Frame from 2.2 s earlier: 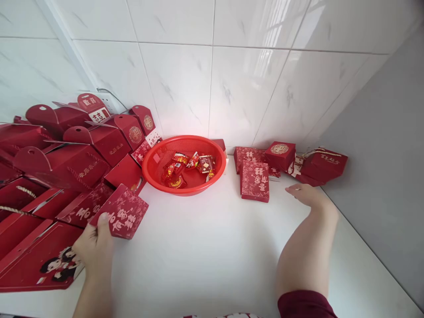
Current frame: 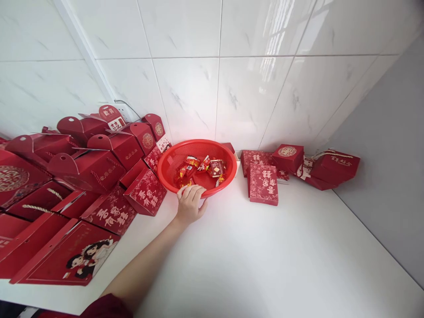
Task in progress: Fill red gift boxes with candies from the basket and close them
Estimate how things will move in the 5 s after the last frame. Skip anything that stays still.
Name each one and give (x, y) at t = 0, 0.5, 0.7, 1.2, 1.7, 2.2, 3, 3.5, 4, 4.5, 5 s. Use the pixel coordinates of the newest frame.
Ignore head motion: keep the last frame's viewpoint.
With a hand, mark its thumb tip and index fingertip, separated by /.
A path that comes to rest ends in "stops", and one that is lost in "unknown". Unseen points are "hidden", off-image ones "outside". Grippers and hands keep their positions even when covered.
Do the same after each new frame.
small red gift box with gold emblem and cord handle: (288, 158) (288, 158) (288, 158) (287, 148) (226, 219) (219, 224) (219, 227) (219, 226) (220, 226) (220, 222) (224, 229)
left hand: (206, 198)/(206, 191) (204, 207)/(208, 200) (230, 237)/(241, 230) (230, 227)/(236, 213) (215, 222)/(213, 195) (203, 216)/(208, 204) (216, 244)/(205, 198) (222, 252)/(209, 203) (221, 251)/(211, 201) (221, 239)/(209, 199) (223, 250)/(213, 203)

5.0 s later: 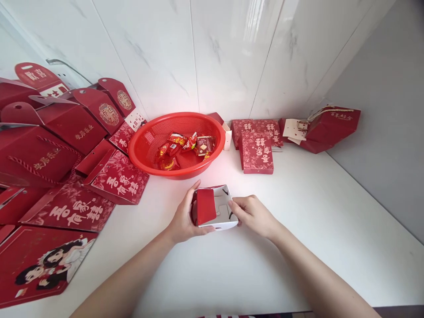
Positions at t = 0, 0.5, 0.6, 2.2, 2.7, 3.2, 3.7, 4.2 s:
small red gift box with gold emblem and cord handle: (214, 208) (214, 212) (216, 214) (221, 208) (223, 204) (210, 205) (216, 212) (210, 206)
left hand: (215, 230)/(200, 181) (218, 240)/(196, 181) (218, 242)/(199, 181) unknown
right hand: (229, 202)/(243, 218) (230, 213)/(224, 217) (231, 217)/(219, 222) (194, 231)/(194, 212) (206, 219)/(209, 225) (212, 209)/(198, 204) (220, 188)/(211, 187) (222, 178)/(211, 190)

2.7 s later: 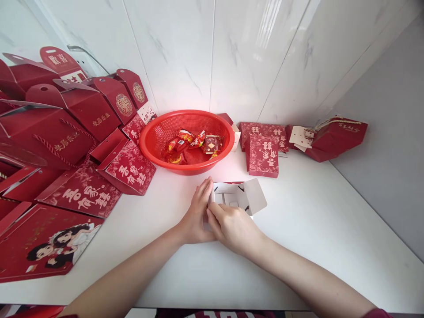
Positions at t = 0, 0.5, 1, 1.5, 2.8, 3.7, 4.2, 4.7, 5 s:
small red gift box with gold emblem and cord handle: (231, 200) (218, 199) (223, 207) (217, 201) (214, 192) (216, 195) (216, 201) (214, 194) (212, 194)
red snack packet with gold circle: (175, 158) (175, 158) (175, 158) (175, 158) (175, 158) (173, 153) (213, 177) (209, 195) (205, 194)
left hand: (224, 236)/(210, 181) (217, 218)/(201, 172) (220, 224)/(209, 179) (216, 221)/(199, 171) (217, 214)/(206, 181) stops
right hand: (213, 213)/(215, 219) (221, 203)/(207, 197) (228, 185)/(219, 183) (230, 175)/(218, 186) (179, 134)/(180, 136) (181, 162)/(171, 149) (219, 191)/(209, 165) (223, 192)/(212, 186) (217, 202)/(218, 208)

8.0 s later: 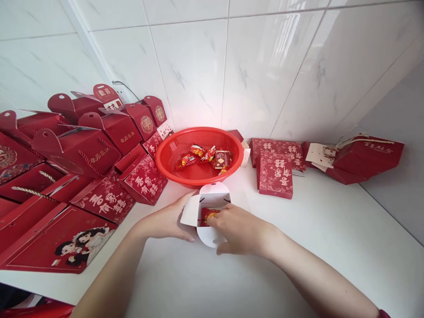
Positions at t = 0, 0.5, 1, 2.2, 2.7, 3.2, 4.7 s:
small red gift box with gold emblem and cord handle: (212, 216) (217, 217) (218, 213) (218, 214) (218, 220) (218, 227) (218, 227)
red and white patterned candy packet: (221, 159) (221, 159) (221, 159) (201, 160) (199, 169) (217, 180) (223, 192)
left hand: (197, 242)/(204, 193) (206, 170)/(207, 161) (221, 166)/(227, 147) (204, 167)/(204, 160) (207, 149)/(212, 158) (219, 189)/(220, 179) (217, 196)/(206, 200)
right hand: (219, 252)/(217, 234) (231, 233)/(229, 230) (237, 210)/(235, 213) (237, 211)/(237, 214) unknown

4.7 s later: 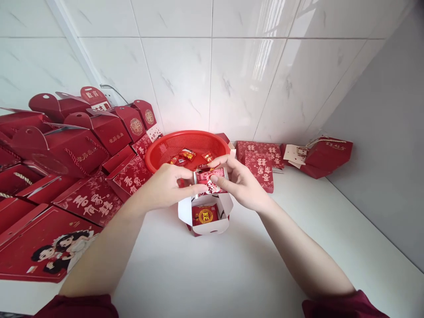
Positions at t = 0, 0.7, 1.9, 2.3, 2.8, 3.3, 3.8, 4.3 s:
red and white patterned candy packet: (210, 181) (207, 213) (207, 213) (207, 213) (207, 213) (207, 213) hidden hidden
left hand: (205, 186)/(195, 192) (184, 204)/(180, 207) (198, 206)/(181, 207) (199, 200)/(180, 204) (202, 203)/(188, 205) (191, 204)/(193, 190) (198, 202)/(202, 197) (192, 205)/(196, 199)
right hand: (212, 177)/(212, 171) (238, 189)/(231, 191) (222, 206)/(220, 215) (222, 206)/(217, 214) (214, 233)/(216, 220) (209, 243)/(224, 223) (208, 213)/(226, 224) (212, 216)/(217, 214)

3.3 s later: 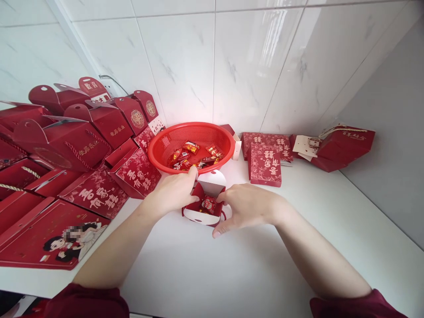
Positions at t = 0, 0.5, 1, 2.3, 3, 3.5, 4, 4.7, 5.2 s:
small red gift box with gold emblem and cord handle: (205, 202) (210, 204) (206, 209) (205, 213) (196, 220) (131, 238) (85, 217) (14, 186) (11, 182)
left hand: (194, 197)/(195, 184) (201, 196)/(205, 190) (195, 198)/(199, 192) (201, 207)/(201, 185) (203, 247)/(201, 202) (126, 235)/(128, 201) unknown
right hand: (212, 237)/(228, 217) (212, 207)/(230, 218) (215, 209)/(221, 207) (208, 203)/(212, 201) (201, 204)/(216, 213) (219, 199)/(229, 206) (223, 198)/(228, 203) (223, 201)/(224, 201) (225, 200)/(225, 198)

